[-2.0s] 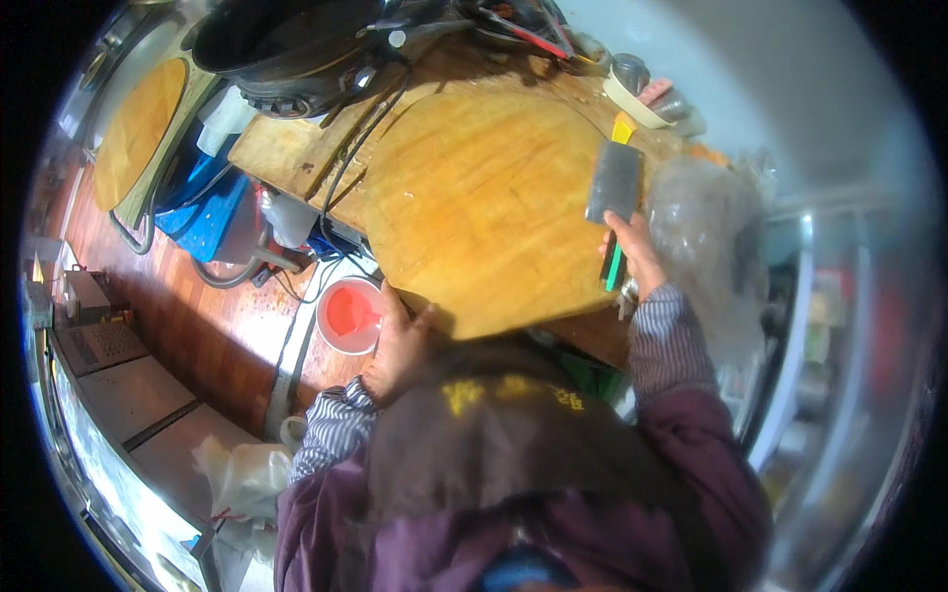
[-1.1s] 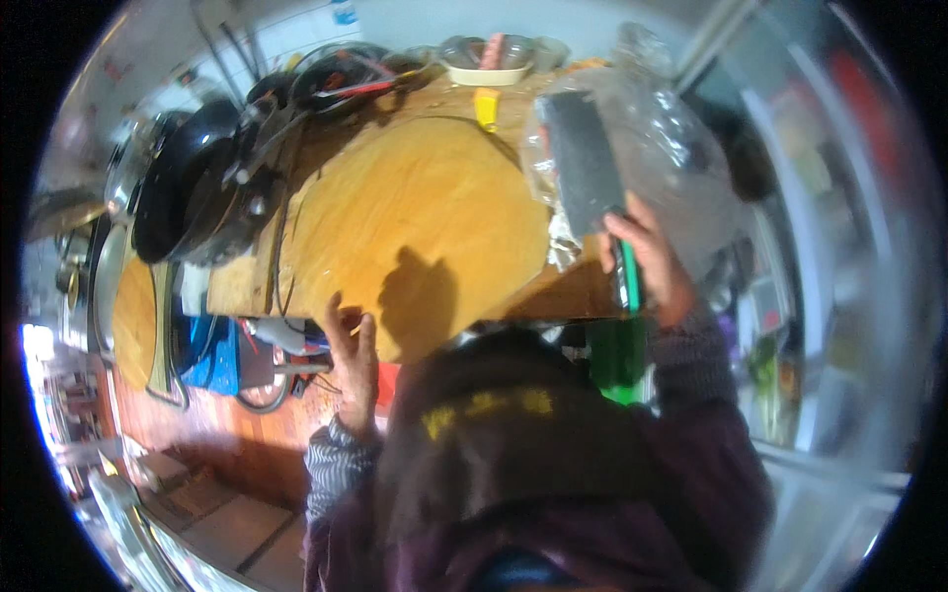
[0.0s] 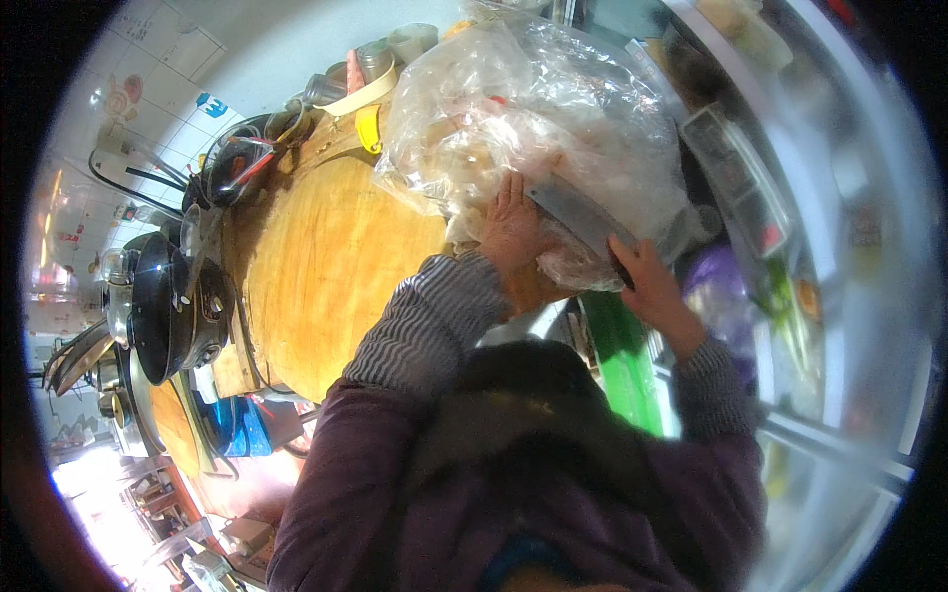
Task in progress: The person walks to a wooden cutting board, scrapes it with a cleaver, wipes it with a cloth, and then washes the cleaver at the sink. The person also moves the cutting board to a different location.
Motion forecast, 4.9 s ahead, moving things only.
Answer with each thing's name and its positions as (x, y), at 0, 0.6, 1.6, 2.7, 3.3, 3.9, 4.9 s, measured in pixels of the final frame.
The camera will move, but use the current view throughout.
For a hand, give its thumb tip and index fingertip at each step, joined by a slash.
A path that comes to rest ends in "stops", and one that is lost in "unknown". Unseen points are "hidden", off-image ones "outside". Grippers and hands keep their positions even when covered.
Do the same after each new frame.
cleaver with green and black handle: (585, 222) (623, 208) (524, 193) (418, 229) (421, 172) (373, 146) (280, 288)
large clear plastic bag: (533, 141) (531, 148) (295, 252) stops
left hand: (558, 244)/(530, 176) (557, 242)/(523, 174) (507, 303)/(499, 256) (363, 385)/(349, 382) (366, 384)/(320, 383) (364, 385)/(320, 382) (371, 383)/(326, 377)
right hand: (626, 286)/(614, 240) (637, 243)/(636, 245) (555, 246)/(550, 204) (432, 260)/(433, 198) (424, 195)/(442, 144) (400, 159)/(381, 134) (302, 275)/(273, 271)

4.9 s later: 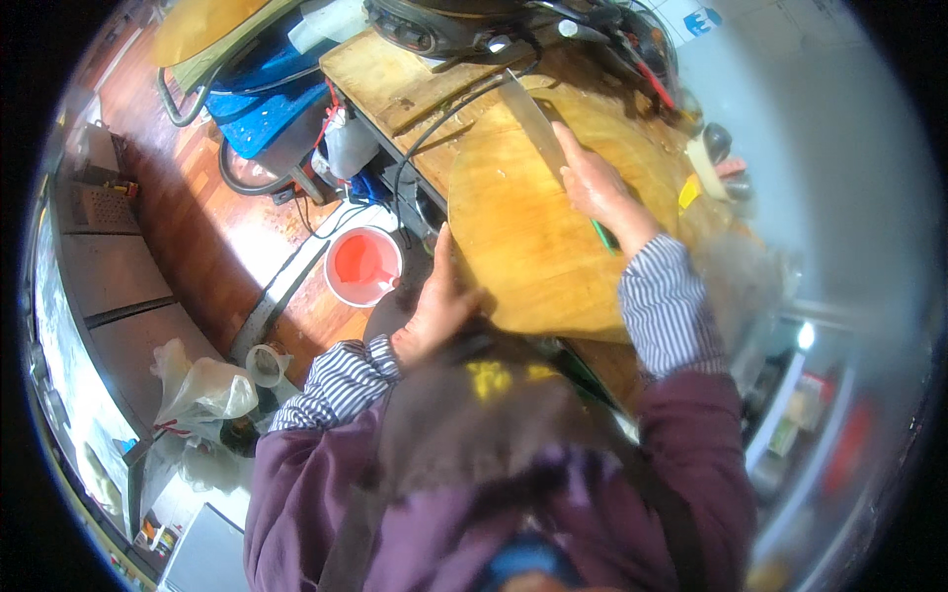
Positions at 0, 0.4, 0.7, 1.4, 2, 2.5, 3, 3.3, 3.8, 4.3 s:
cleaver with green and black handle: (542, 136) (562, 123) (492, 167) (555, 144) (621, 146) (574, 194) (522, 215) (648, 226) (535, 272) (659, 242)
left hand: (477, 289)/(447, 226) (477, 287)/(447, 222) (478, 283)/(447, 222) (469, 268)/(467, 234) (468, 271)/(466, 234) (470, 273)/(469, 237) (469, 272)/(471, 239) (466, 276)/(470, 246) stops
right hand: (574, 171)/(563, 125) (588, 165)/(577, 123) (556, 210)/(517, 169) (590, 193)/(578, 149) (628, 182)/(630, 144) (605, 246)/(601, 200) (571, 269)/(559, 223) (646, 262)/(659, 228) (574, 322)/(574, 273) (656, 275)/(676, 243)

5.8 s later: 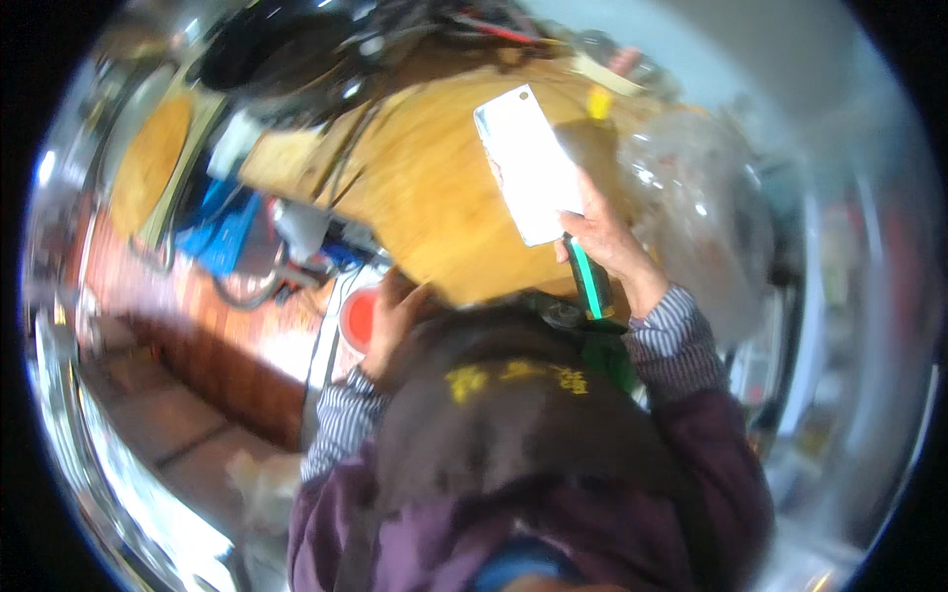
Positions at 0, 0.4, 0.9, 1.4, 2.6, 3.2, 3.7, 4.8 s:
cleaver with green and black handle: (533, 175) (747, 262) (689, 263) (674, 289) (739, 324) (705, 242) (684, 226) (638, 231)
large clear plastic bag: (696, 222) (696, 222) (696, 222) (726, 246) (697, 240) (693, 222) (705, 222) (705, 222)
left hand: (419, 289)/(408, 266) (473, 285)/(473, 256) (661, 326)/(687, 283) (648, 309)/(657, 254) (650, 307)/(659, 254) (621, 169)/(599, 146) (680, 200)/(687, 211) (563, 250)/(559, 219)
right hand: (556, 214)/(554, 164) (735, 299)/(753, 270) (681, 316)/(692, 292) (665, 346)/(675, 318) (722, 356)/(735, 345) (699, 292)/(710, 259) (665, 260)/(688, 233) (651, 276)/(647, 241)

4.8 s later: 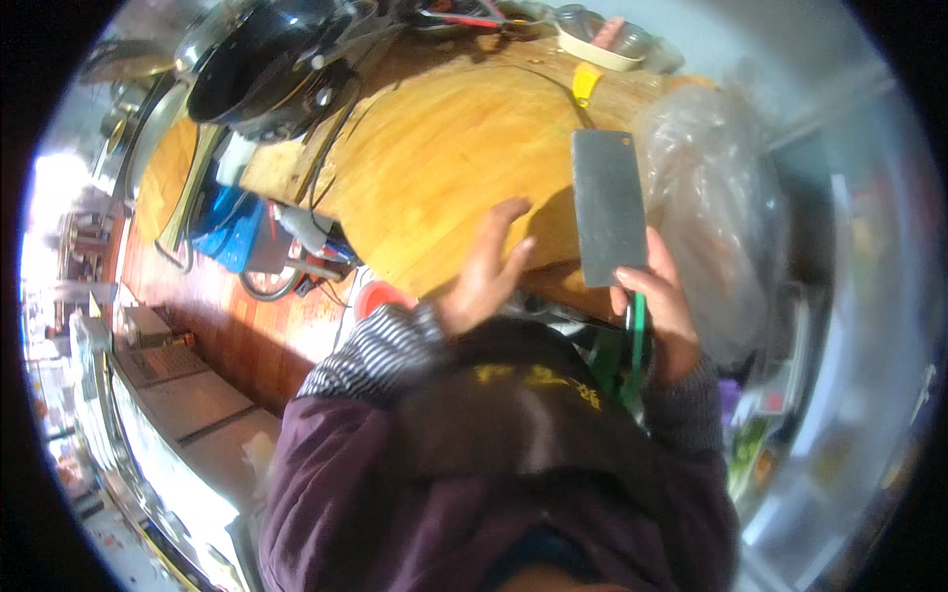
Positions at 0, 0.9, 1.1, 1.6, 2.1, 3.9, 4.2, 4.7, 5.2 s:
cleaver with green and black handle: (610, 218) (493, 180) (442, 227) (543, 126) (440, 161) (501, 94) (471, 93) (386, 160) (433, 164)
left hand: (525, 242)/(520, 208) (422, 282)/(414, 277) (421, 282)/(416, 275) (427, 286)/(420, 274) (425, 278)/(419, 267) (461, 290)/(411, 256) (461, 290)/(409, 255) (459, 287)/(414, 256) (453, 285)/(406, 249)
right hand: (625, 269)/(624, 228) (505, 221)/(517, 211) (486, 259)/(487, 237) (556, 161)/(560, 141) (468, 182)/(472, 174) (511, 113)/(508, 94) (491, 113)/(485, 97) (433, 165)/(418, 154) (475, 174)/(464, 156)

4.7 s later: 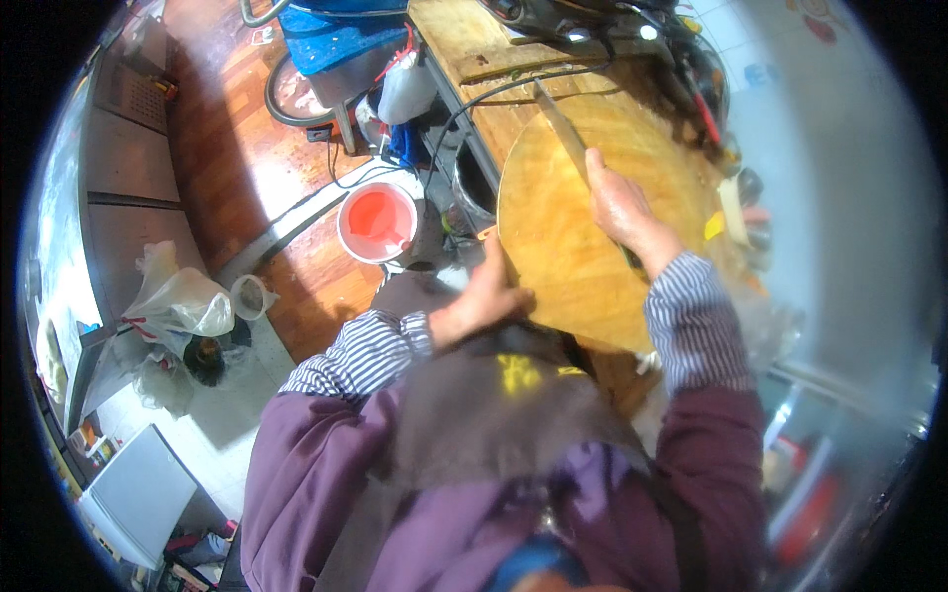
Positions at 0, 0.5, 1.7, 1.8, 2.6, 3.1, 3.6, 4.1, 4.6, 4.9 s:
cleaver with green and black handle: (567, 138) (590, 177) (655, 155) (638, 143) (542, 208) (609, 178) (649, 235) (599, 240) (572, 277) (649, 340)
left hand: (528, 292)/(507, 230) (525, 287)/(511, 221) (518, 290)/(507, 219) (518, 289)/(507, 218) (524, 286)/(510, 220) (514, 284)/(510, 223) (512, 288)/(515, 231) (502, 285)/(516, 232) (496, 290)/(514, 237) (483, 287)/(495, 270)
right hand: (601, 186)/(594, 162) (615, 222)/(615, 198) (657, 190)/(660, 171) (641, 182)/(644, 159) (590, 249)/(580, 216) (628, 202)/(621, 231) (651, 280)/(658, 259) (608, 305)/(611, 283) (578, 337)/(587, 295) (630, 390)/(653, 348)

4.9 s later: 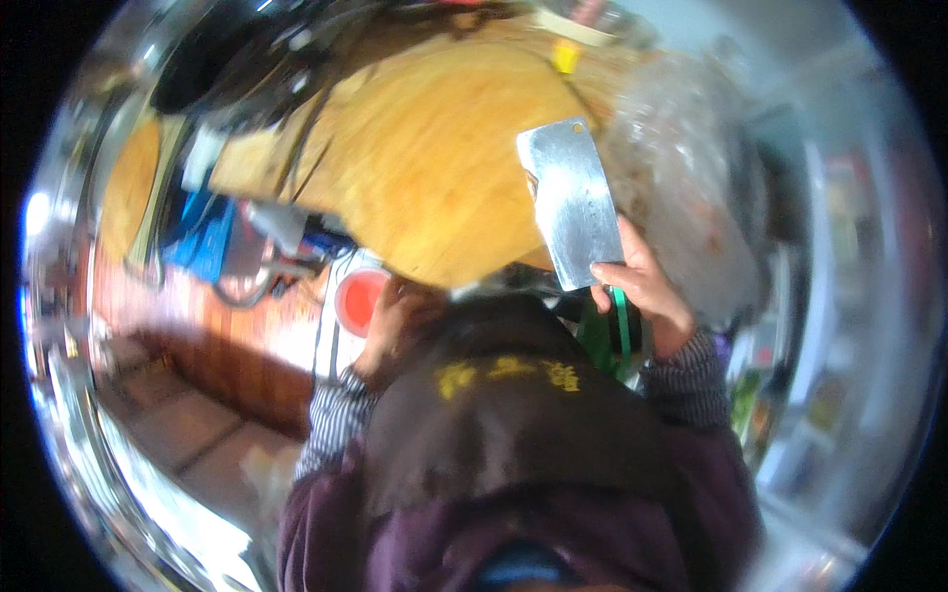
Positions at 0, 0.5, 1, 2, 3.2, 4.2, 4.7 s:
cleaver with green and black handle: (573, 210) (743, 258) (711, 168) (679, 217) (552, 192) (453, 185) (577, 177)
large clear plastic bag: (689, 185) (689, 185) (714, 189) (728, 197) (680, 204) stops
left hand: (421, 298)/(424, 276) (570, 272)/(584, 245) (638, 123)/(630, 119) (651, 95)/(675, 103) (426, 267)/(440, 264) (407, 255)/(403, 229) (400, 247)/(405, 237)
right hand: (596, 268)/(588, 212) (726, 306)/(738, 282) (694, 213)/(713, 184) (681, 291)/(698, 253) (571, 261)/(567, 235) (505, 237)/(491, 203) (595, 232)/(601, 193)

